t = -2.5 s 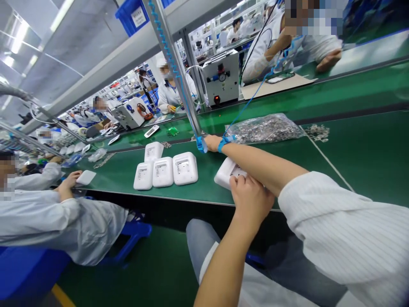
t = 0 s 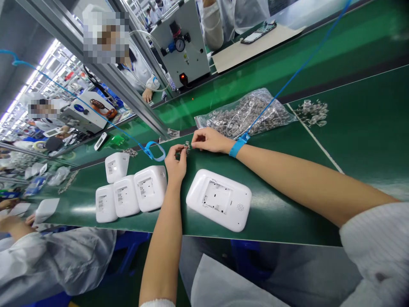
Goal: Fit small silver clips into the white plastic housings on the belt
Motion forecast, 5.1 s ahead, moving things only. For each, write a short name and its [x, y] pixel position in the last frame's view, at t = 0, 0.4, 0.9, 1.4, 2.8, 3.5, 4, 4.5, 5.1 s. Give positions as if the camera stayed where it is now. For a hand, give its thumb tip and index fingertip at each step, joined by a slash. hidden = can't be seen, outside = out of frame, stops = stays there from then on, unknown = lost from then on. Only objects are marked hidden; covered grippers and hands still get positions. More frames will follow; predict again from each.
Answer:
right hand: [193, 146]/[194, 146] [193, 146]/[195, 145] [196, 146]/[189, 148] [193, 145]/[195, 150] [193, 144]/[192, 146] [191, 144]/[189, 146] [189, 143]/[184, 145] [188, 143]/[183, 145] [188, 141]/[195, 147]

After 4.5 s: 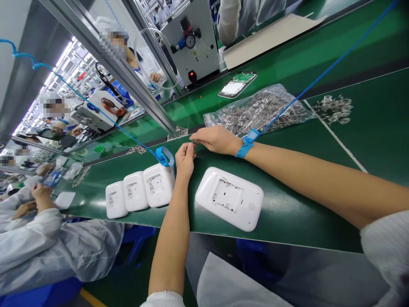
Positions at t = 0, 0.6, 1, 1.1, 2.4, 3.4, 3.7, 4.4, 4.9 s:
bunch of small silver clips: [194, 144] [196, 144] [195, 150] [193, 151] [196, 150] [197, 148] [198, 147] [191, 156] [196, 151]
left hand: [192, 143]/[196, 146] [198, 146]/[201, 144] [195, 149]/[198, 146] [194, 149]/[197, 148] [196, 145]/[200, 152] [197, 146]/[199, 151] [198, 151]/[202, 153] [196, 159]/[199, 157] [199, 147]/[204, 147]
right hand: [197, 140]/[192, 142] [197, 137]/[204, 144] [200, 146]/[203, 148] [196, 145]/[201, 151] [203, 143]/[204, 148] stops

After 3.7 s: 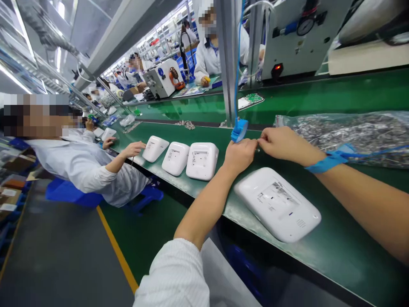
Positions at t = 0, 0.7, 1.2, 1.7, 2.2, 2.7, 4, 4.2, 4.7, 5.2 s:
bunch of small silver clips: [257, 142] [249, 147] [255, 145] [258, 147] [261, 150] [266, 147] [275, 164] [274, 161] [268, 162] [277, 168]
left hand: [255, 146]/[257, 150] [261, 151]/[258, 152] [261, 142]/[267, 144] [263, 142]/[267, 145] [268, 148]/[269, 155] [267, 148]/[271, 149] [288, 157]/[271, 172] [286, 153]/[275, 166] [280, 159]/[279, 167] [270, 165]/[288, 161]

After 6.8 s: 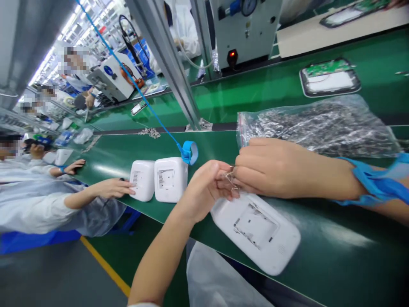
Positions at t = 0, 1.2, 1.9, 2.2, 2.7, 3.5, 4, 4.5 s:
white plastic housing: [257, 229] [251, 249] [251, 234] [253, 229] [250, 226] [251, 231] [257, 239] [171, 265]
bunch of small silver clips: [231, 177] [208, 157] stops
left hand: [224, 169]/[230, 170] [242, 236]/[215, 231] [326, 306]/[282, 249] [330, 302]/[286, 246] [315, 291]/[284, 245] [303, 286]/[285, 246] [294, 287]/[285, 252] [181, 279]/[185, 262]
right hand: [236, 176]/[258, 185] [282, 186]/[274, 180] [283, 238]/[277, 235] [279, 230]/[278, 230] [274, 225]/[283, 225] [280, 229]/[284, 233] [295, 186]/[307, 186] [269, 202]/[275, 200]

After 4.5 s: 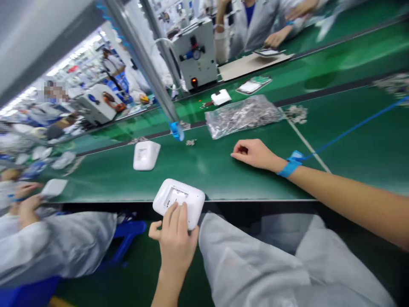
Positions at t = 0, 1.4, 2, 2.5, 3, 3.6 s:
white plastic housing: [178, 201] [173, 160] [181, 161] stops
bunch of small silver clips: [190, 142] [218, 159] [240, 148] [241, 154] [245, 156] [246, 155]
left hand: [187, 220]/[187, 203] [196, 165]/[183, 156] [243, 150]/[238, 149] [242, 148]/[238, 154] [246, 152]/[239, 157] [248, 153]/[237, 157]
right hand: [232, 154]/[236, 155] [223, 160]/[218, 160] [244, 147]/[238, 147] [251, 153]/[251, 158] [242, 150]/[242, 151] [255, 145]/[250, 154]

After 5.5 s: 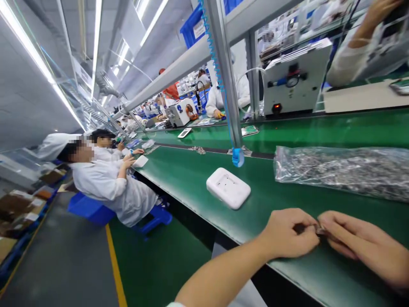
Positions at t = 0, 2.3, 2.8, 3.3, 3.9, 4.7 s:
bunch of small silver clips: [319, 230] hidden [323, 219] [318, 215] [311, 227] [319, 231]
right hand: [323, 218]/[326, 243] [335, 237]/[333, 228] [316, 223]/[329, 226] [318, 205]/[332, 221] [334, 233]/[327, 236] [346, 241]/[319, 231]

